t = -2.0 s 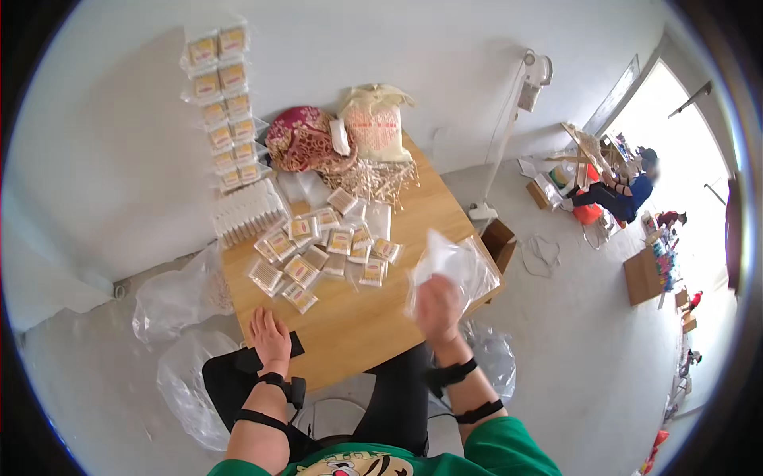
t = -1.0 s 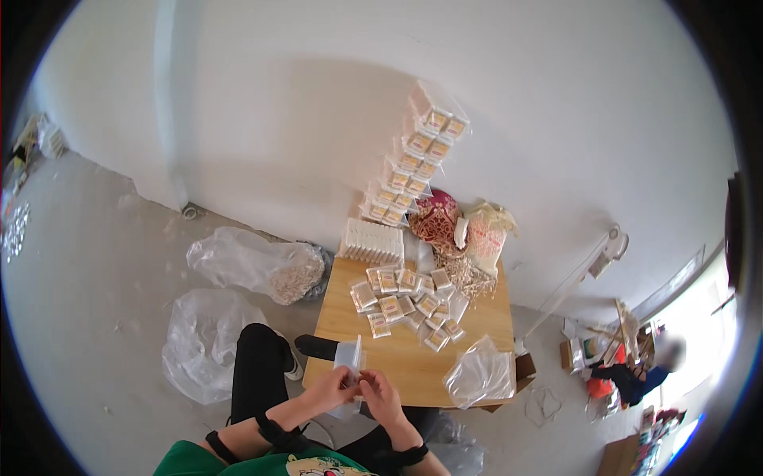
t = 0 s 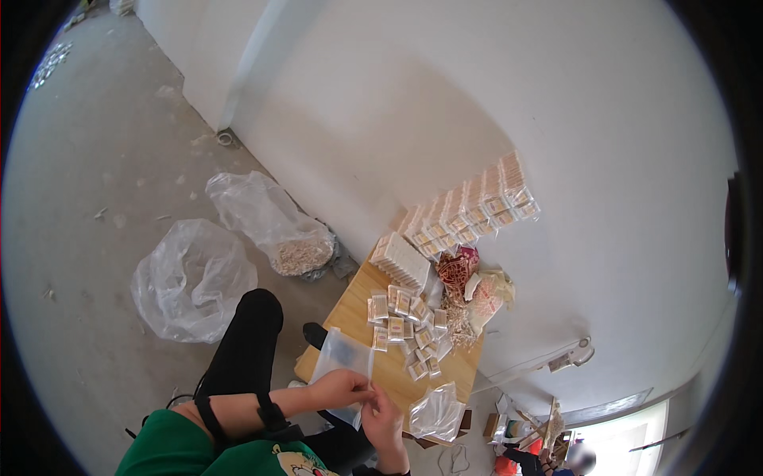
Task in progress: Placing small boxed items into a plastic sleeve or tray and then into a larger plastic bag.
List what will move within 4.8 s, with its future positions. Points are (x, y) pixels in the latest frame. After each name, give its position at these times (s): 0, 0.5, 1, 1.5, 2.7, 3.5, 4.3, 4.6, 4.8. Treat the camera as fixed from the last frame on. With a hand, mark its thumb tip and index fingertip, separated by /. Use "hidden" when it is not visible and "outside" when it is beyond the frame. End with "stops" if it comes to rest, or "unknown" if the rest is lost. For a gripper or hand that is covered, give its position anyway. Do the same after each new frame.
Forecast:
clear plastic bag: (342, 367) (346, 340) (349, 382) (373, 372) (345, 364) (341, 367) (351, 372) (352, 371) (349, 365)
left hand: (370, 396)/(363, 395) (361, 378)/(355, 375) (361, 371)/(365, 367) (356, 353)/(355, 347) (335, 336)/(336, 330) (332, 349)/(336, 341) (338, 364)/(354, 362) (334, 362)/(348, 363) (329, 357)/(343, 355)
right hand: (366, 401)/(372, 384) (382, 381)/(389, 371) (381, 381)/(388, 371) (366, 397)/(377, 381) (359, 381)/(368, 375) (354, 383)/(356, 373) (360, 375)/(359, 369) (362, 376)/(367, 372) (354, 383)/(364, 366)

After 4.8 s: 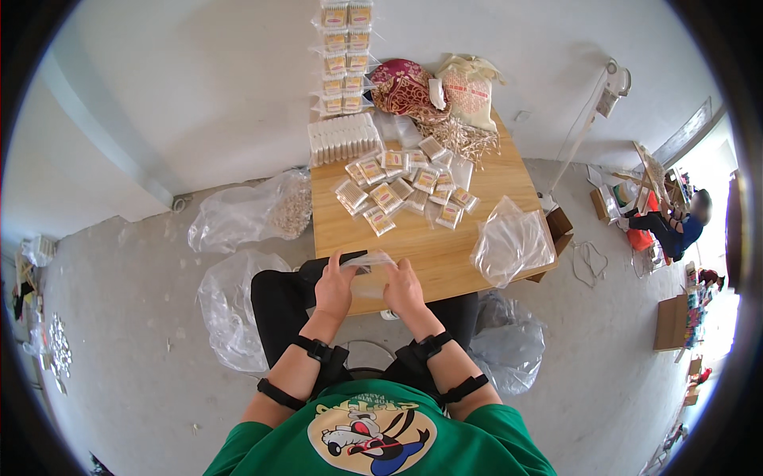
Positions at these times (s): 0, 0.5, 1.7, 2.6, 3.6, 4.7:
left hand: (345, 280)/(355, 268) (350, 274)/(351, 257) (350, 282)/(348, 272) (362, 289)/(361, 271) (368, 288)/(358, 260) (369, 291)/(359, 264)
right hand: (390, 282)/(386, 259) (389, 283)/(381, 252) (390, 281)/(389, 268) (378, 282)/(372, 265) (383, 253)/(382, 248) (389, 185)/(394, 178)

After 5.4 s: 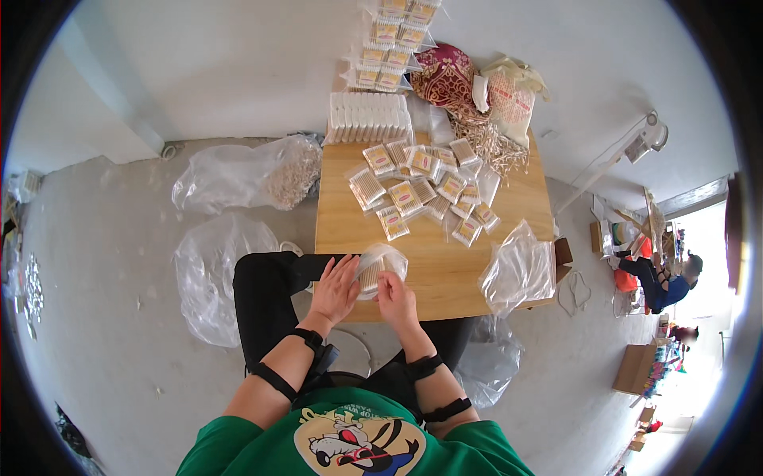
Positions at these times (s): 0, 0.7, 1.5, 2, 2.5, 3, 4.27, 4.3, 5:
cotton swab pack: (422, 162) (422, 162) (419, 162) (430, 219) (424, 275) (384, 283) (383, 276) (383, 276) hidden
left hand: (356, 283)/(357, 258) (366, 300)/(371, 276) (367, 302)/(369, 281) (364, 301)/(367, 280) (363, 296)/(367, 275) (364, 293)/(367, 274) (376, 295)/(384, 274) (375, 295)/(383, 274) (373, 292)/(378, 280)
right hand: (383, 281)/(381, 273) (377, 291)/(380, 267) (426, 182)/(436, 152) (429, 245)/(451, 214) (431, 287)/(437, 270) (393, 275)/(388, 265) (401, 260)/(406, 258) (400, 259)/(405, 257) (384, 272)/(390, 269)

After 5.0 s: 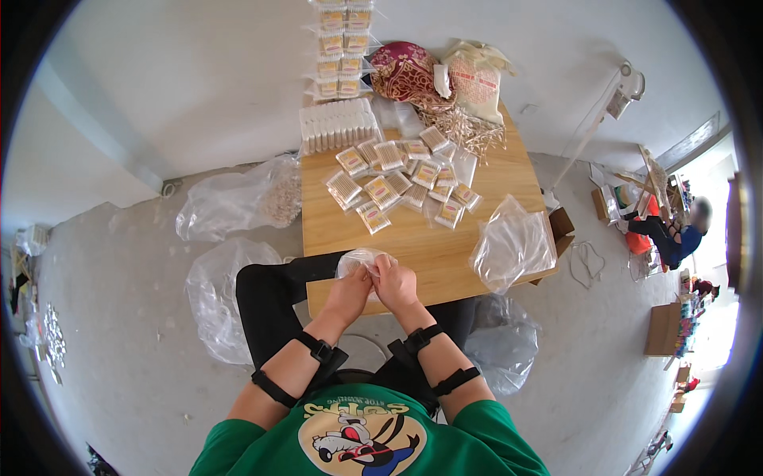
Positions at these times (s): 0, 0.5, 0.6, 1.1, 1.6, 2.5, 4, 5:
clear plastic bag: (360, 265) (367, 264) (366, 266) (369, 267) (369, 263) (375, 273) (370, 270) (375, 276)
cotton swab pack: (373, 217) (373, 217) (373, 217) (373, 217) (373, 217) (377, 219) (373, 270) (377, 271)
left hand: (369, 288)/(372, 276) (372, 286)/(376, 271) (371, 286)/(376, 271) (365, 279)/(368, 270) (377, 283)/(378, 274) (357, 282)/(342, 264) (353, 284)/(346, 263) (362, 271)/(349, 247)
right hand: (375, 267)/(381, 264) (384, 275)/(387, 263) (382, 282)/(381, 268) (390, 288)/(379, 269) (389, 283)/(384, 264) (384, 224)/(398, 217) (360, 288)/(368, 270) (385, 201)/(390, 186)

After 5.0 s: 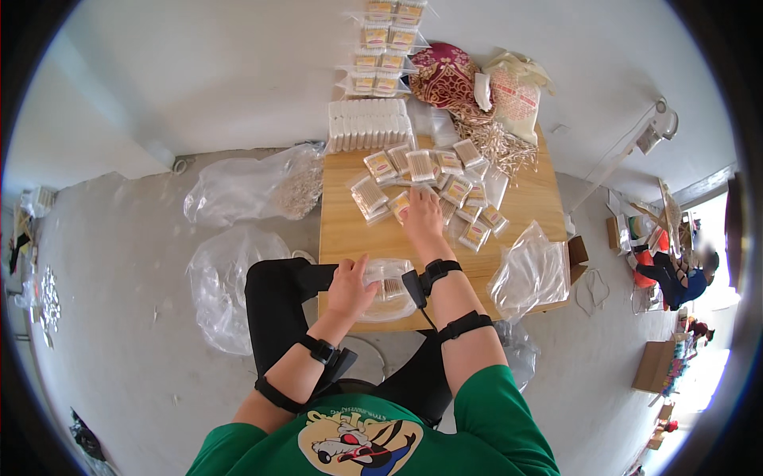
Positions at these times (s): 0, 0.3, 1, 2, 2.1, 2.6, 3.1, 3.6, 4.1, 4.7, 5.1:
cotton swab pack: (403, 207) (421, 220) (399, 279) (390, 287) (387, 287) (389, 286) (389, 282) hidden hidden hidden hidden
cotton swab pack: (440, 211) (440, 211) (440, 211) (440, 211) (436, 210) (437, 252) (410, 306) (392, 307) (380, 295) hidden hidden
cotton swab pack: (475, 236) (475, 236) (475, 236) (475, 236) (475, 236) (475, 236) (475, 236) (475, 236) (475, 236) (471, 238) (443, 280)
left hand: (374, 282)/(364, 256) (371, 292)/(356, 280) (377, 297)/(372, 266) (380, 286)/(373, 263) (378, 287)/(370, 263) (379, 283)/(367, 259) (377, 300)/(361, 267) (364, 294)/(353, 283) (366, 292)/(357, 275) (366, 297)/(353, 273) (366, 294)/(353, 269)
right hand: (405, 210)/(412, 195) (424, 231)/(434, 218) (398, 288)/(414, 278) (442, 221)/(456, 219) (435, 212)/(453, 210) (437, 262)/(441, 255) (417, 302)/(416, 289) (397, 300)/(396, 288) (377, 299)/(373, 289) (466, 238)/(487, 237) (442, 278)/(442, 270)

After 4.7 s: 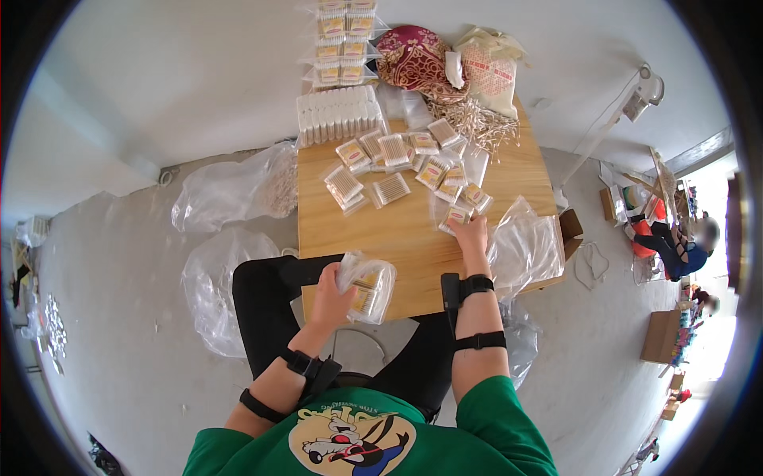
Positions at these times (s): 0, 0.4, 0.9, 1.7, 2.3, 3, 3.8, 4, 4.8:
cotton swab pack: (455, 220) (426, 265) (374, 282) (390, 273) (374, 274) (365, 270) (365, 278) hidden hidden
cotton swab pack: (476, 198) (476, 198) (476, 198) (476, 198) (476, 198) (476, 198) (466, 212) (389, 272) (367, 274)
left hand: (353, 289)/(338, 266) (352, 286)/(337, 262) (357, 279)/(343, 255) (353, 281)/(345, 254) (355, 274)/(351, 256) stops
right hand: (452, 221)/(473, 218) (426, 264)/(426, 255) (383, 284)/(382, 269) (394, 275)/(394, 271) (376, 274)/(388, 275) (370, 276)/(386, 264) (468, 218)/(479, 209) (396, 276)/(412, 256) (360, 292)/(360, 282)

